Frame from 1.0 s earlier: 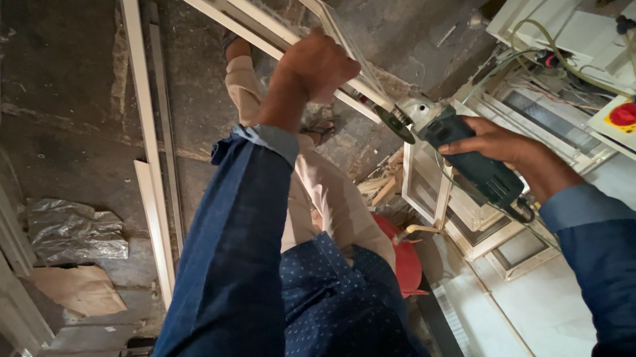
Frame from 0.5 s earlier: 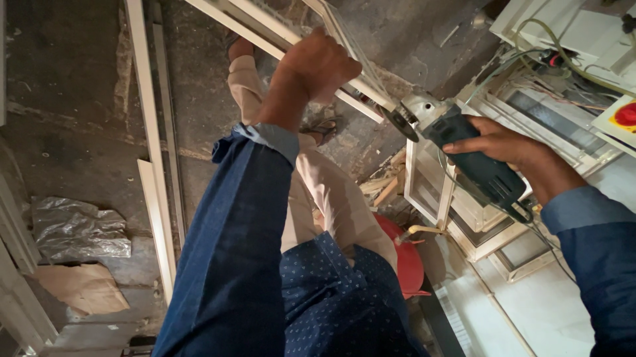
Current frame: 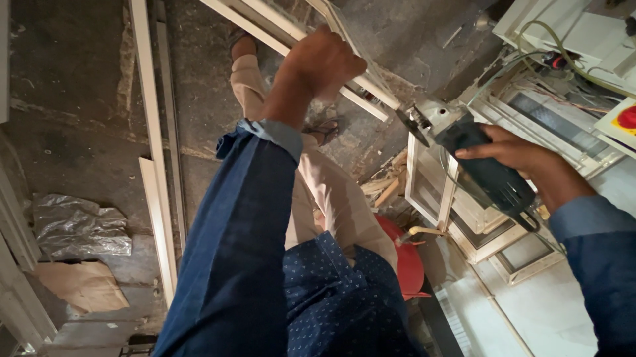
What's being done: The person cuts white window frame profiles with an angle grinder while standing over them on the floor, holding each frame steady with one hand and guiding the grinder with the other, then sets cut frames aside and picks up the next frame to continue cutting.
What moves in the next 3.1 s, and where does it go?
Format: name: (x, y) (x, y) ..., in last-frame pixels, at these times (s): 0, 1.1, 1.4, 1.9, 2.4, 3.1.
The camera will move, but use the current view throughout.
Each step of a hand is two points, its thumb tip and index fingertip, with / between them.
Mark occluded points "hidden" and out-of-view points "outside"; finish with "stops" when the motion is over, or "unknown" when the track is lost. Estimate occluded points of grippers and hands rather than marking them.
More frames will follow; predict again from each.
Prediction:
dark green angle grinder: (474, 157) (464, 151) (471, 160) (457, 237) (448, 274) (479, 195)
white window frame: (301, 35) (296, 36) (297, 36) (287, 6) (268, 20) (66, 34)
left hand: (336, 78)/(342, 70) (331, 78)/(336, 73) (336, 73)/(338, 68) (332, 74)/(350, 44) (300, 62)/(318, 27) (56, 58)/outside
right hand: (462, 156)/(458, 144) (449, 154)/(442, 138) (453, 168)/(447, 151) (470, 222)/(445, 230) (459, 268)/(436, 260) (475, 199)/(457, 195)

